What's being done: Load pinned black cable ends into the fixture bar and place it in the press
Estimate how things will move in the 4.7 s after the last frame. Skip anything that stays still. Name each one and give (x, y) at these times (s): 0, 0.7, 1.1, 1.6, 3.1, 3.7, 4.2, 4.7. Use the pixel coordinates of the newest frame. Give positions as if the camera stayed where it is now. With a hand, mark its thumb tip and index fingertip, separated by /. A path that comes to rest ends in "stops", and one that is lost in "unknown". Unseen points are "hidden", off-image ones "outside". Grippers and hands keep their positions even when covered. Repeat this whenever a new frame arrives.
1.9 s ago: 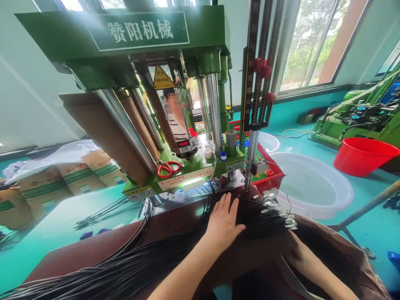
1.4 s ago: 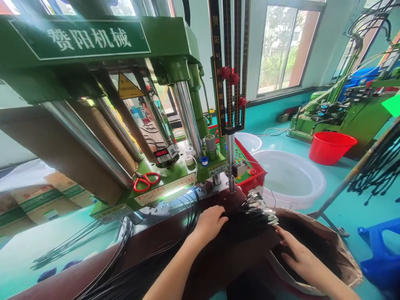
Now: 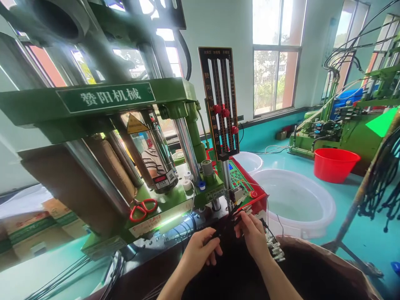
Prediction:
bunch of black cables with metal pin ends: (227, 223) (233, 225) (233, 227) (232, 258) (197, 288) (230, 277) stops
metal fixture bar: hidden hidden hidden hidden (211, 241) (229, 243) (227, 243) (231, 247)
left hand: (219, 238)/(219, 243) (223, 237)/(222, 253) (225, 238)/(222, 249) outside (204, 274)/(205, 286) (242, 272)/(237, 283) (242, 272)/(237, 283) (231, 267)/(228, 276)
right hand: (241, 213)/(237, 220) (239, 218)/(238, 218) (245, 213)/(244, 213) (224, 259)/(217, 272) (229, 246)/(226, 248) (244, 257)/(238, 246) (242, 264)/(237, 250) (243, 261)/(237, 249)

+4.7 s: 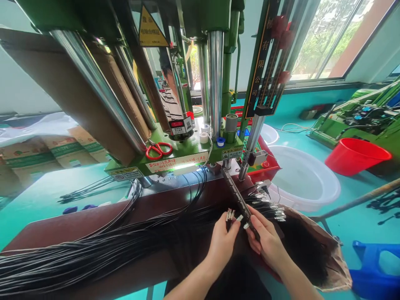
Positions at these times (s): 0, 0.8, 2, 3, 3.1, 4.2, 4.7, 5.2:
bunch of black cables with metal pin ends: (233, 222) (230, 219) (228, 222) (229, 226) (229, 226) (227, 228) (224, 231) (232, 224)
metal fixture bar: (239, 202) (239, 203) (234, 206) (233, 209) (234, 208) (231, 211) (227, 214) (238, 209)
left hand: (239, 216)/(233, 221) (232, 211)/(231, 218) (229, 203)/(222, 213) (222, 203)/(214, 221) (222, 203)/(213, 221) (217, 203)/(203, 218) (215, 206)/(201, 221) (205, 206)/(200, 215)
right hand: (251, 215)/(243, 204) (250, 217)/(243, 206) (248, 220)/(239, 209) (248, 222)/(238, 211) (248, 221)/(238, 211) (247, 223)/(236, 214) (243, 229)/(234, 217) (257, 222)/(249, 213)

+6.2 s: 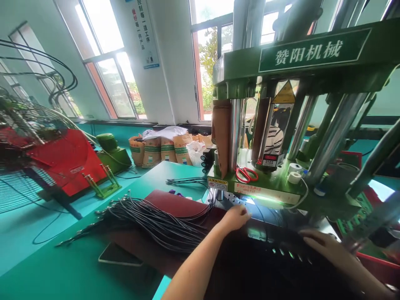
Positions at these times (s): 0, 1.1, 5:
metal fixture bar: (281, 242) (286, 247) (277, 224)
bunch of black cables with molded plugs: (274, 226) (274, 226) (268, 231)
left hand: (249, 216)/(245, 219) (246, 219)/(244, 222) (287, 254)/(295, 260)
right hand: (304, 240)/(297, 237) (306, 240)/(299, 239) (290, 190)/(284, 195)

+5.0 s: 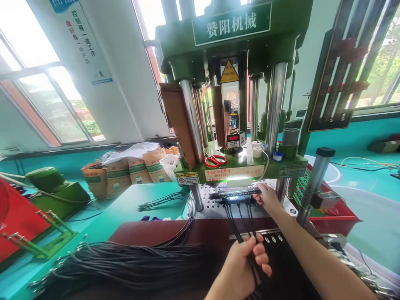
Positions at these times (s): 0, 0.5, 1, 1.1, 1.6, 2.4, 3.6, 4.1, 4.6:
bunch of black cables with metal pin ends: (273, 247) (273, 247) (273, 247) (273, 247) (273, 247) (265, 238) (248, 196) (244, 198) (240, 199)
metal fixture bar: (266, 233) (266, 233) (266, 233) (266, 233) (266, 233) (257, 220) hidden hidden hidden
metal fixture bar: (234, 194) (246, 207) (254, 227) (254, 226) (251, 227) hidden hidden hidden hidden
bunch of black cables with molded plugs: (242, 225) (157, 204) (158, 203) (163, 203) stops
left hand: (258, 240)/(264, 242) (159, 198)/(159, 198) (160, 196)/(162, 200) (161, 196)/(165, 202) (221, 208)/(216, 195) (232, 260)/(233, 268) (248, 194)/(250, 195) unknown
right hand: (255, 181)/(252, 186) (268, 197)/(266, 200) (276, 214)/(272, 212) (278, 214)/(273, 212) (282, 225)/(276, 228) (285, 220)/(275, 219) unknown

